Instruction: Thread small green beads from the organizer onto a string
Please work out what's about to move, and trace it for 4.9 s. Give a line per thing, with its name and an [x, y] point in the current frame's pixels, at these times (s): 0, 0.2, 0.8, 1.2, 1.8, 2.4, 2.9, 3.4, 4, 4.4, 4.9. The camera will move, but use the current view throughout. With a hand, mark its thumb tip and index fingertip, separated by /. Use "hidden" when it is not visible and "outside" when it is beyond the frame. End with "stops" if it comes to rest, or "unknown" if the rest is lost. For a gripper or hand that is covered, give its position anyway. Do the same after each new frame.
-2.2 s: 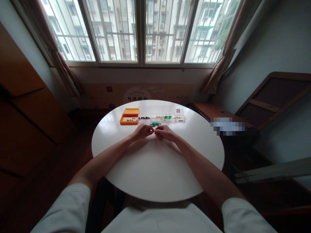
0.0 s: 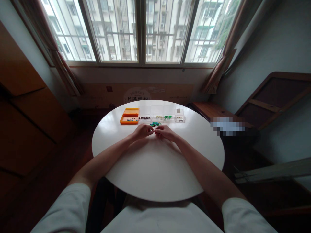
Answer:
thin beading string: [154, 131] [153, 131] [154, 131] [154, 131] [153, 130] [150, 127] [146, 122] [146, 122] [146, 122] [153, 128] [154, 130]
small green bead: hidden hidden hidden hidden hidden hidden [158, 119] [158, 119] [157, 118] [156, 127] [155, 129]
left hand: [154, 132]/[153, 132] [154, 131]/[153, 132] [153, 131]/[153, 132] [153, 131]/[153, 132] [153, 130]/[153, 130] [150, 127]/[150, 128] [146, 122]/[146, 123] [146, 122]/[146, 123] [146, 123]/[146, 124] [154, 129]/[152, 129] [155, 130]/[153, 131]
right hand: [154, 131]/[154, 132] [154, 131]/[154, 132] [154, 131]/[154, 132] [154, 131]/[154, 132] [154, 129]/[155, 130] [161, 112]/[162, 112] [160, 121]/[157, 121] [159, 122]/[157, 121] [158, 120]/[157, 122] [155, 125]/[155, 126] [154, 129]/[154, 128]

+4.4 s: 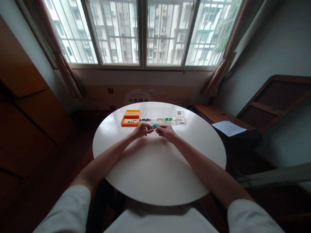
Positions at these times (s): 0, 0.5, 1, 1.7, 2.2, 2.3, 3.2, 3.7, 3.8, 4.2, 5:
right hand: [156, 127]/[156, 128] [154, 131]/[155, 130] [154, 132]/[156, 132] stops

